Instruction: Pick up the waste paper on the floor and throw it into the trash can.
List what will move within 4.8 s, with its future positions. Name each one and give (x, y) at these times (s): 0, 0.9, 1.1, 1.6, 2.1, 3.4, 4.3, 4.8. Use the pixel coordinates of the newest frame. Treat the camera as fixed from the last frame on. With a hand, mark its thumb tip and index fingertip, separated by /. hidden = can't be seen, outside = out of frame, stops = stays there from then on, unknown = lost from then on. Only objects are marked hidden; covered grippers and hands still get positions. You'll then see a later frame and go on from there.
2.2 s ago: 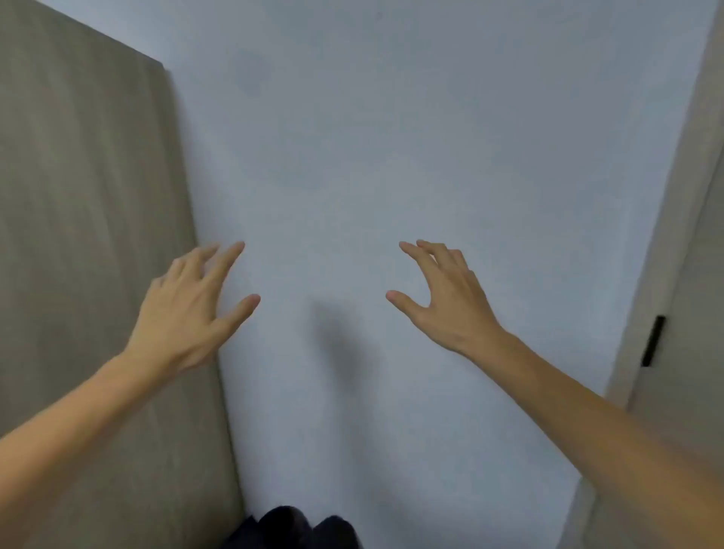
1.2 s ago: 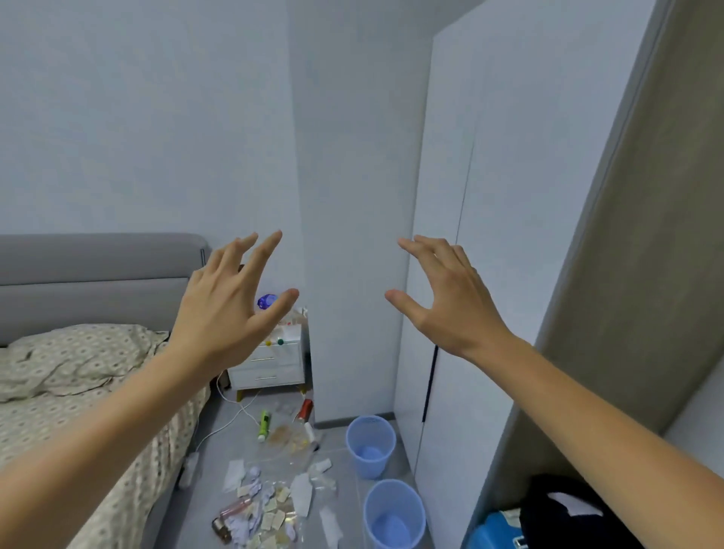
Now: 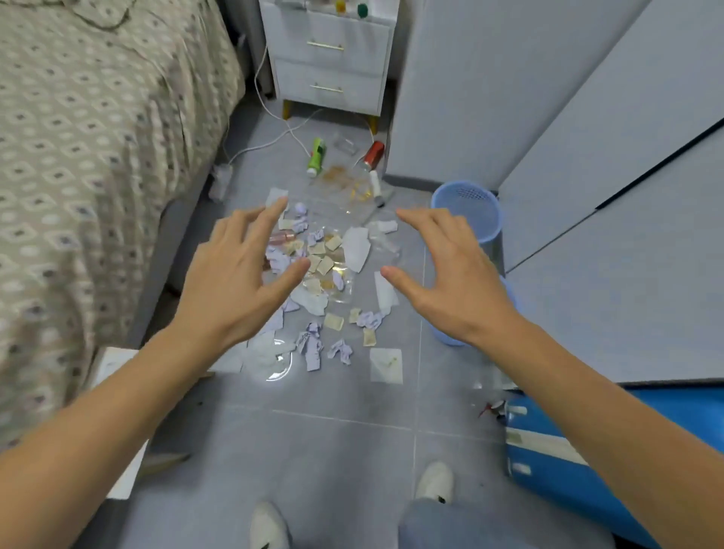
crumpled lavender paper strip: (310, 345) (310, 345) (310, 353) (323, 351) (412, 308) hidden hidden hidden
small crumpled paper wad: (340, 352) (340, 352) (331, 355) (344, 358) (440, 314) (448, 323) (448, 323) hidden
small yellowish sachet: (334, 321) (334, 321) (334, 321) (334, 321) (334, 321) (338, 324) (369, 311) (455, 319)
small yellowish sachet: (369, 336) (369, 336) (369, 336) (369, 336) (369, 336) (366, 339) (392, 325) (469, 324)
left hand: (304, 254)/(281, 194) (317, 365)/(317, 345) (315, 368)/(318, 353) (318, 355)/(326, 346) (409, 311)/(420, 303) (331, 329)/(341, 318) (366, 319)/(369, 312) (461, 304)/(467, 291)
right hand: (387, 263)/(401, 211) (338, 357)/(333, 341) (339, 363)/(334, 349) (347, 359)/(347, 353) (441, 315)/(445, 310) (363, 345)/(362, 331) (388, 324)/(388, 323) (478, 315)/(478, 303)

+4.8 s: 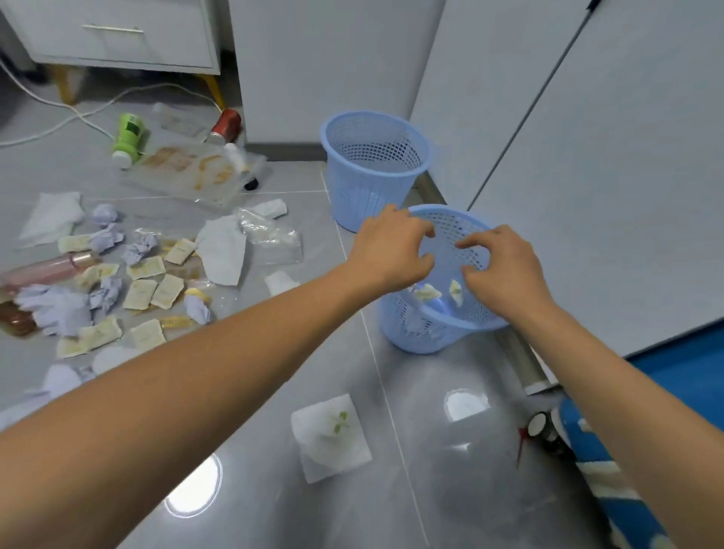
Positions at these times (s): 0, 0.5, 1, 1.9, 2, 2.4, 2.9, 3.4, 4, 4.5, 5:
crumpled paper ball: (149, 423) (149, 423) (172, 437) (423, 257) hidden hidden hidden hidden hidden hidden hidden
crumpled lavender paper wad: (276, 361) (276, 361) (268, 385) (458, 264) (440, 292) hidden hidden hidden hidden hidden hidden
wrinkled white tissue: (120, 373) (120, 373) (120, 373) (120, 373) (120, 373) (120, 373) (111, 371) (298, 311) (373, 254) (403, 249) hidden
small yellowish sachet: (243, 365) (243, 365) (243, 365) (243, 365) (243, 365) (243, 365) (239, 386) (360, 293) (398, 268) (444, 306) (444, 306)
long folded white tissue: (281, 283) (281, 283) (281, 283) (281, 283) (281, 283) (281, 283) (281, 283) (281, 283) (281, 283) (291, 302) (287, 335)
white napkin with green mark: (330, 437) (330, 437) (330, 437) (330, 437) (330, 437) (330, 437) (330, 437) (330, 437) (330, 437) (313, 440) (323, 421)
left hand: (430, 253)/(431, 231) (176, 363)/(183, 354) (168, 443)/(168, 433) (443, 258)/(449, 227) (431, 253)/(432, 231) (185, 335)/(192, 326) (172, 388)/(174, 379) (287, 298)/(302, 297) (349, 265)/(352, 260) (299, 346)/(302, 317) (286, 344)/(291, 343)
right hand: (466, 268)/(456, 247) (271, 363)/(256, 346) (272, 401)/(259, 378) (449, 278)/(462, 230) (452, 273)/(453, 237) (269, 364)/(262, 343) (238, 391)/(230, 383) (353, 300)/(351, 287) (392, 281)/(386, 270) (316, 460)/(311, 413) (335, 426)/(329, 421)

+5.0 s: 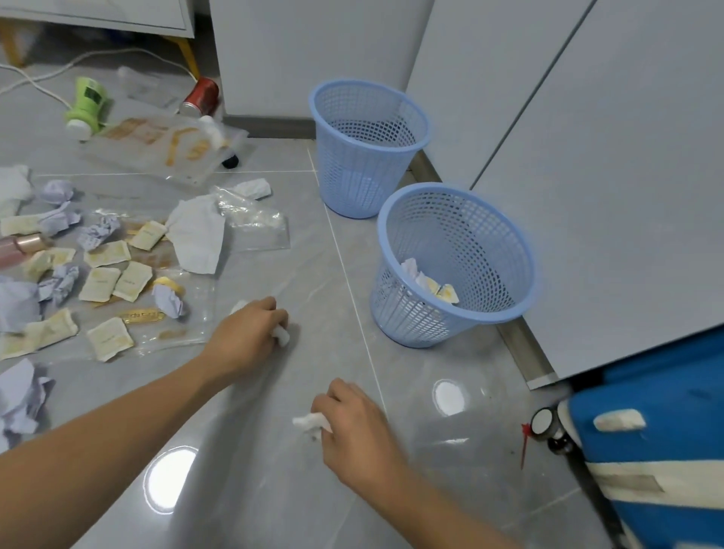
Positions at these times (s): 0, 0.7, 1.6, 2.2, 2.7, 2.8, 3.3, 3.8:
long folded white tissue: (271, 328) (432, 280) hidden hidden hidden hidden hidden hidden
white napkin with green mark: (313, 424) (458, 267) hidden hidden hidden hidden hidden hidden
large flat white tissue: outside outside outside outside outside outside (189, 233) (440, 273)
torn white tissue: outside outside outside outside outside outside (285, 264) (469, 266)
left hand: (271, 339)/(277, 337) (442, 270)/(455, 224) outside outside outside outside (192, 257)/(211, 251) (455, 247)/(451, 242)
right hand: (328, 430)/(321, 425) (460, 266)/(457, 229) outside outside outside (4, 501)/outside (287, 253)/(278, 250) (479, 258)/(474, 233)

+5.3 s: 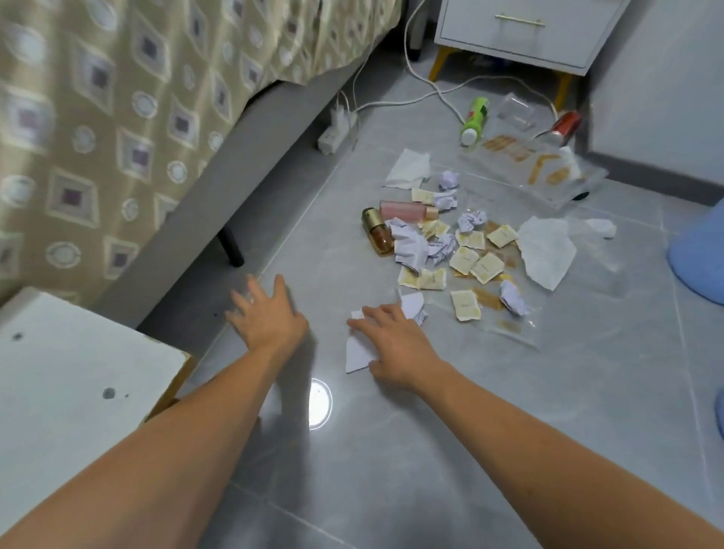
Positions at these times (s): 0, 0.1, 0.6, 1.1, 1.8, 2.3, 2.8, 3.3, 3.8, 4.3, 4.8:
small crumpled paper scrap: hidden (260, 292) (365, 296) outside hidden hidden hidden hidden hidden hidden hidden
lavender paper sheet: (361, 345) (362, 344) (426, 343) outside outside outside outside outside outside hidden hidden
small yellowish sachet: hidden hidden (395, 347) (395, 347) (395, 347) (395, 347) (407, 354) (599, 296) outside hidden hidden
folded lavender paper scrap: (413, 306) (413, 306) (413, 306) (413, 306) (413, 306) (413, 306) (436, 335) outside outside outside hidden
left hand: (295, 317)/(280, 281) (289, 320)/(279, 299) (354, 298)/(363, 296) outside outside (411, 316)/(401, 298) (409, 364)/(402, 360) (626, 308)/(631, 301) outside (722, 291)/(716, 281) (440, 272)/(441, 267)
right hand: (372, 362)/(353, 318) (369, 367)/(353, 326) (427, 354)/(423, 343) outside outside (476, 338)/(458, 310) (450, 343)/(436, 334) outside/(717, 292) outside outside (538, 284)/(530, 268)

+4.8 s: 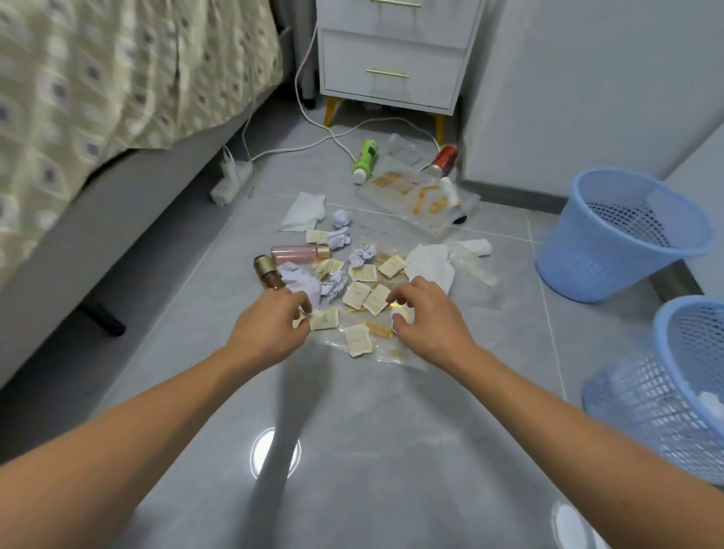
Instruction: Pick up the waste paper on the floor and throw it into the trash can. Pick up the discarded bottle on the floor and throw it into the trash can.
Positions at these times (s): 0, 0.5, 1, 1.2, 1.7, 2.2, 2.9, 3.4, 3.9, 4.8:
amber bottle with gold cap: (268, 273) (268, 273) (268, 273) (268, 273) (268, 273) (276, 282) (376, 137) (622, 118) hidden hidden
pink bottle: (300, 255) (300, 255) (300, 255) (300, 255) (300, 255) (295, 253) (403, 144) (668, 125) (635, 233) hidden
left hand: (306, 318)/(310, 312) (280, 292)/(279, 283) (257, 24)/(257, 26) (222, 83)/(228, 84) (245, 219)/(257, 224) (256, 284)/(273, 271) (388, 132)/(373, 116) (636, 100)/(646, 90) (611, 221)/(610, 226) (389, 249)/(390, 241)
right hand: (396, 316)/(388, 302) (422, 301)/(408, 280) (425, 62)/(408, 48) (355, 102)/(348, 93) (327, 201)/(320, 201) (314, 256)/(309, 247) (401, 143)/(407, 135) (669, 132)/(674, 125) (645, 229)/(643, 234) (431, 264)/(426, 243)

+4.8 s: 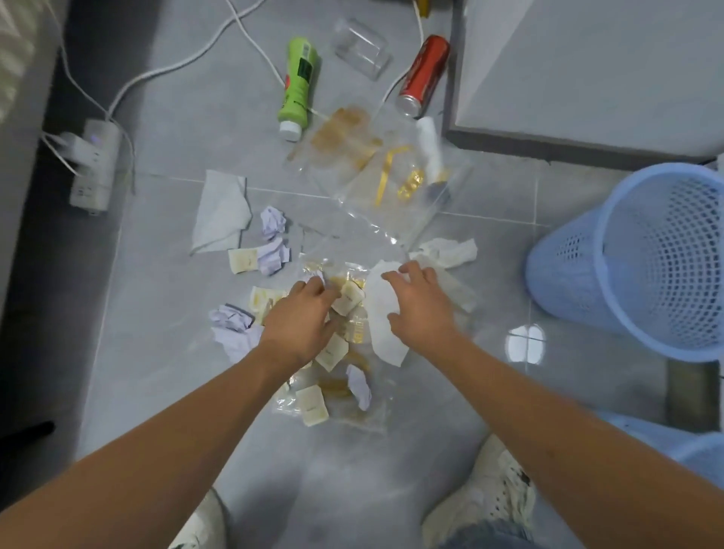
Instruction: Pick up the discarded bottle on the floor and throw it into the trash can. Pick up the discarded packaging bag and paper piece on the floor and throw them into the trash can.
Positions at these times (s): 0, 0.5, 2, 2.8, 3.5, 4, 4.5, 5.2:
broad white tissue: (386, 312) (385, 324) (695, 548) (695, 548) (695, 548) (695, 548) (695, 548) hidden
small yellowish sachet: (347, 298) (356, 305) (652, 486) (652, 486) (652, 486) (652, 486) (652, 486) hidden
small yellowish sachet: (333, 352) (333, 352) hidden (318, 357) (421, 392) outside outside hidden
crumpled printed paper wad: hidden hidden hidden hidden (360, 376) outside outside hidden
small oval lavender paper wad: (359, 386) (359, 386) (359, 386) (359, 386) (359, 386) (359, 386) (353, 389) (346, 393)
left hand: (334, 317)/(338, 291) (350, 311)/(358, 295) (549, 464)/(546, 432) (283, 364)/(299, 337) (350, 389)/(381, 360) outside (478, 474)/(493, 443) (314, 437)/(316, 405)
right hand: (393, 316)/(387, 276) (404, 315)/(391, 307) (659, 514)/(656, 480) (319, 377)/(322, 337) (411, 392)/(416, 373) outside (545, 502)/(554, 473) (347, 408)/(344, 387)

